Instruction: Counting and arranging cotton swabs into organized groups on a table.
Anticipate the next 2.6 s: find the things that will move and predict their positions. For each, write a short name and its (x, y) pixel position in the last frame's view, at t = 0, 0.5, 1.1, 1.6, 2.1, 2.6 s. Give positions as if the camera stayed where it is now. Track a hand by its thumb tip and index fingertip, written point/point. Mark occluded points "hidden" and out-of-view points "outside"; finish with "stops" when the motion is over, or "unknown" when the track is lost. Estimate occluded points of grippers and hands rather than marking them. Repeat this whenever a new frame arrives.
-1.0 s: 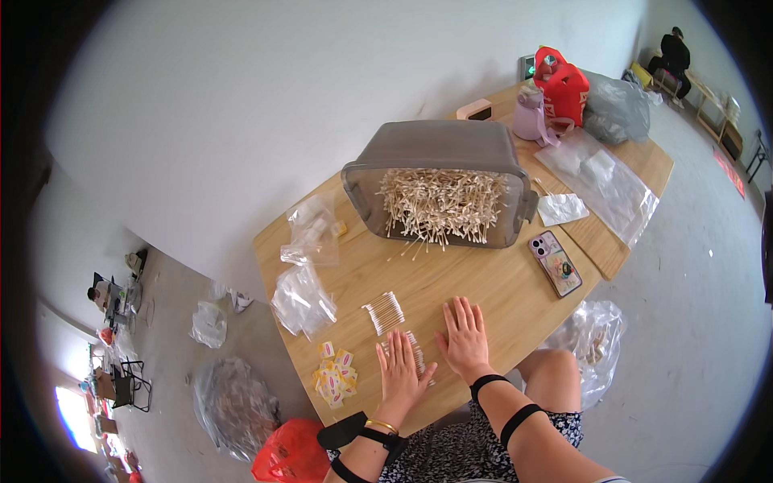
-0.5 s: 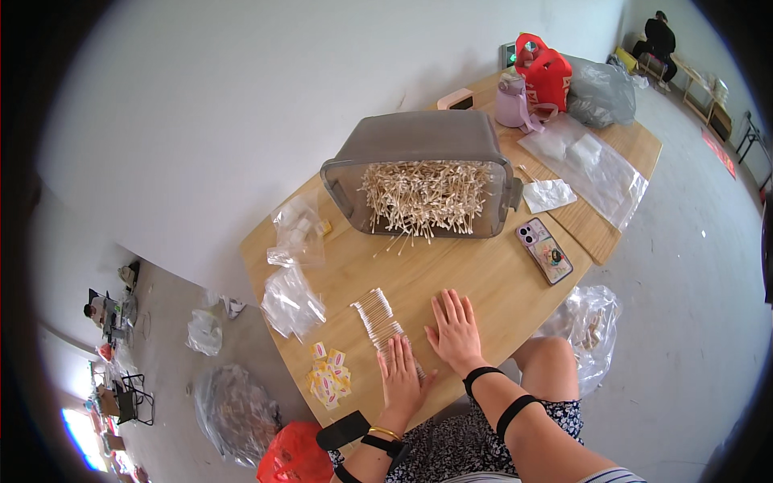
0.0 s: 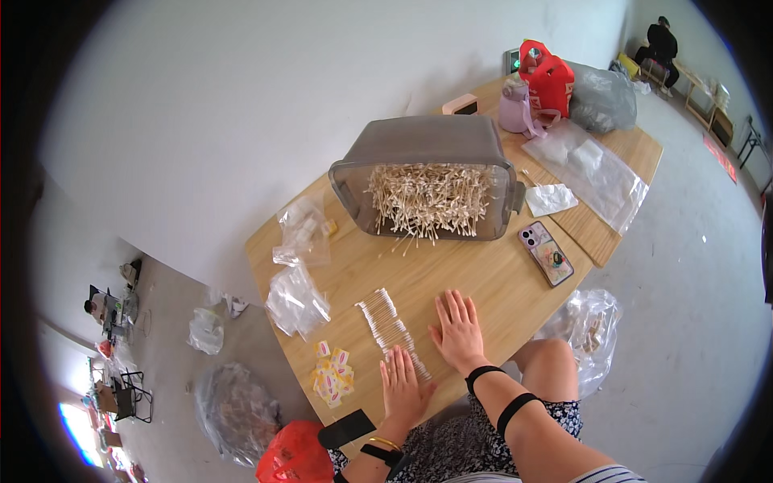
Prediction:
bunch of cotton swabs: (401, 350) (401, 351) (384, 350) stops
left hand: (438, 383)/(405, 352) (438, 389)/(404, 361) (379, 423)/(345, 408) (402, 410)/(373, 391) unknown
right hand: (432, 327)/(441, 297) (432, 326)/(441, 296) (429, 330)/(427, 312) (352, 322)/(346, 312) (355, 323)/(347, 312) (335, 329)/(328, 313)

